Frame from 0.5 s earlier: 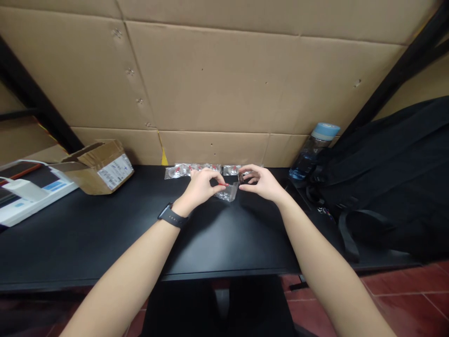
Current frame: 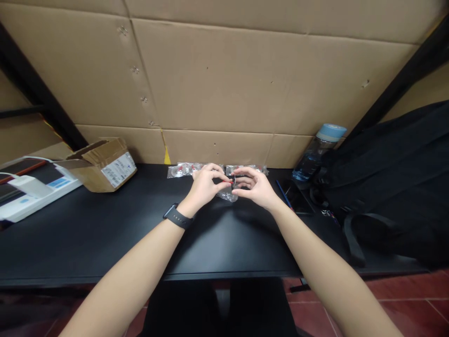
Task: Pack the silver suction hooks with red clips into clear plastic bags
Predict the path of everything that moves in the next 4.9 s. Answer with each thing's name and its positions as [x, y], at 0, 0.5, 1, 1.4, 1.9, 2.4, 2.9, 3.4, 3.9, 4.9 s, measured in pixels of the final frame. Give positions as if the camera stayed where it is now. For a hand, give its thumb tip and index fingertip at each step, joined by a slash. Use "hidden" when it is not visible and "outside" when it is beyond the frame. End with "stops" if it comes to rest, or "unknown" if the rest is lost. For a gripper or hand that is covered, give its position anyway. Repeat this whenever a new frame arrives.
red clip: [230, 182] [230, 182] [230, 182] [232, 185] [234, 188] [237, 189] [222, 180] [200, 172] [232, 190] [231, 194]
silver suction hook disc: [234, 183] [233, 183] [232, 183] [234, 184] [236, 188] [235, 190] [218, 182] [203, 173] [229, 193] [229, 196]
left hand: [230, 183]/[230, 182] [230, 182]/[230, 185] [230, 182]/[231, 186] [231, 183]/[231, 187] [230, 181]/[230, 180] [236, 198]/[238, 190] [223, 181]/[222, 182] [203, 171]/[202, 171] [230, 189]/[231, 189] [201, 181]/[200, 186]
right hand: [234, 194]/[235, 174] [232, 195]/[234, 175] [232, 194]/[236, 184] [236, 183]/[236, 189] [238, 189]/[241, 194] [241, 188]/[242, 193] [240, 187]/[234, 185] [245, 193]/[235, 186] [237, 190]/[234, 184] [234, 195]/[232, 195]

